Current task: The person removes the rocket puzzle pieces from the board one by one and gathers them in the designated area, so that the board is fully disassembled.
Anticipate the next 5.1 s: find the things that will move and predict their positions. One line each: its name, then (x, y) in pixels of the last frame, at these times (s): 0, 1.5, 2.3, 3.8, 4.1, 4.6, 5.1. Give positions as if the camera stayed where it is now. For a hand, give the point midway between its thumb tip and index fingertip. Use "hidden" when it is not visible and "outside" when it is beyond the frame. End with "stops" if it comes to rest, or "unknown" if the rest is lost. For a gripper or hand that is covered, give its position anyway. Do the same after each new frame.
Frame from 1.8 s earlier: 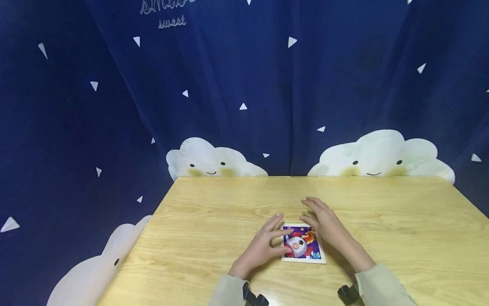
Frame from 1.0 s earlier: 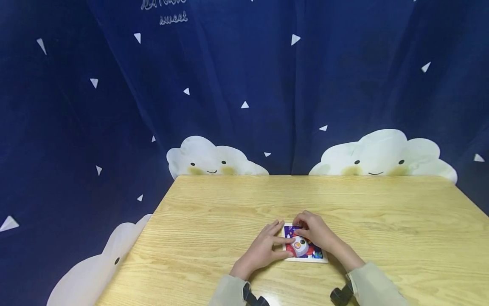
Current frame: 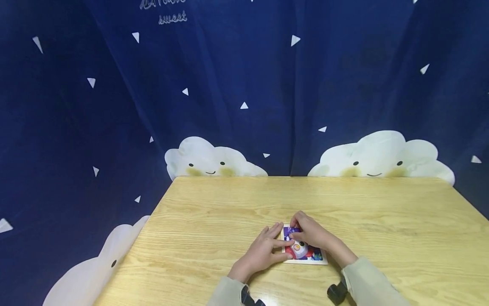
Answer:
purple corner puzzle piece: (289, 231) (290, 231) (295, 229) (329, 230) (336, 230) (339, 231) (340, 230)
right hand: (292, 231) (293, 226) (298, 224) (333, 224) (340, 225) stops

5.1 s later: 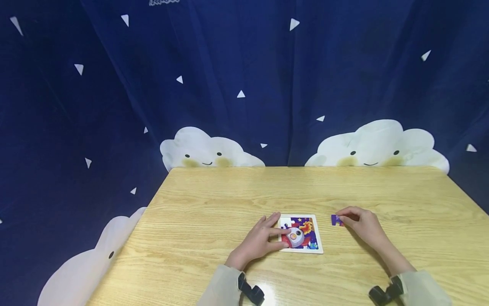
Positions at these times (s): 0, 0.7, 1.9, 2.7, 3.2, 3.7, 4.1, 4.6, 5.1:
right hand: (339, 216) (339, 216) (335, 213) (308, 217) (301, 220) stops

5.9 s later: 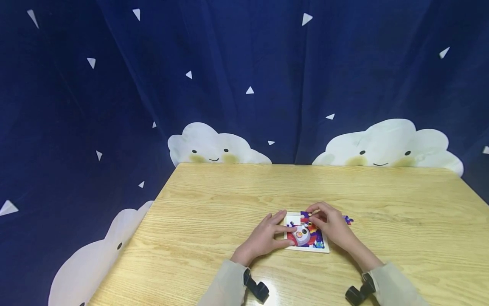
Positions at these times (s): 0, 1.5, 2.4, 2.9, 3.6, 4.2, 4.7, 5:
purple and red puzzle piece: (306, 218) (344, 219) (365, 220) stops
right hand: (310, 215) (350, 215) (371, 217) (371, 217) (367, 217) (365, 215) (348, 216) (335, 217)

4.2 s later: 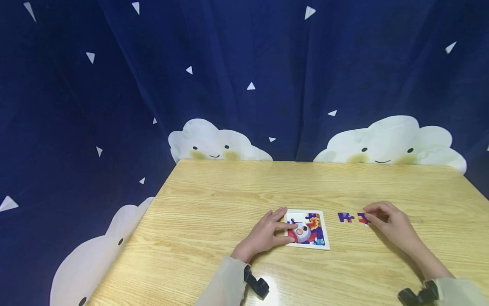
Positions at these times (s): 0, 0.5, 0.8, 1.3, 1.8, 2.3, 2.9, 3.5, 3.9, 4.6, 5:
right hand: (366, 213) (349, 214) (335, 214) (317, 217) stops

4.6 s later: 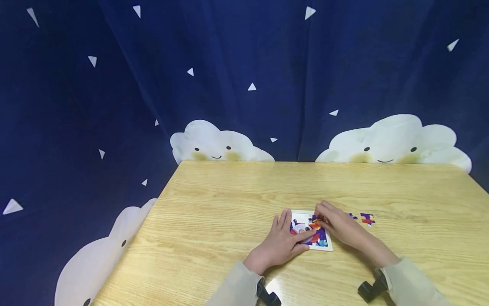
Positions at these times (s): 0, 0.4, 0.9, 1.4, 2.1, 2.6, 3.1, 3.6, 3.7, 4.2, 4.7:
purple puzzle piece with yellow flame: (316, 219) (316, 220) (318, 217) (326, 216) (349, 216) (366, 218) (381, 220) (388, 220) stops
right hand: (318, 220) (319, 217) (321, 212) (328, 211) (352, 211) (369, 212) (384, 213) (392, 214) stops

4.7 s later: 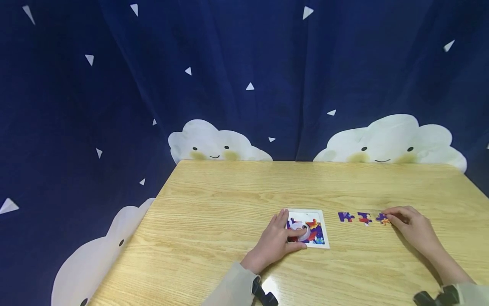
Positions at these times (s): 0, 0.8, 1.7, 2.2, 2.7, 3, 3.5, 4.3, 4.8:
left hand: (309, 239) (302, 238) (300, 240) stops
right hand: (386, 214) (371, 209) (315, 215) (298, 223) (295, 222) (296, 222) (296, 221) (300, 215) (305, 215)

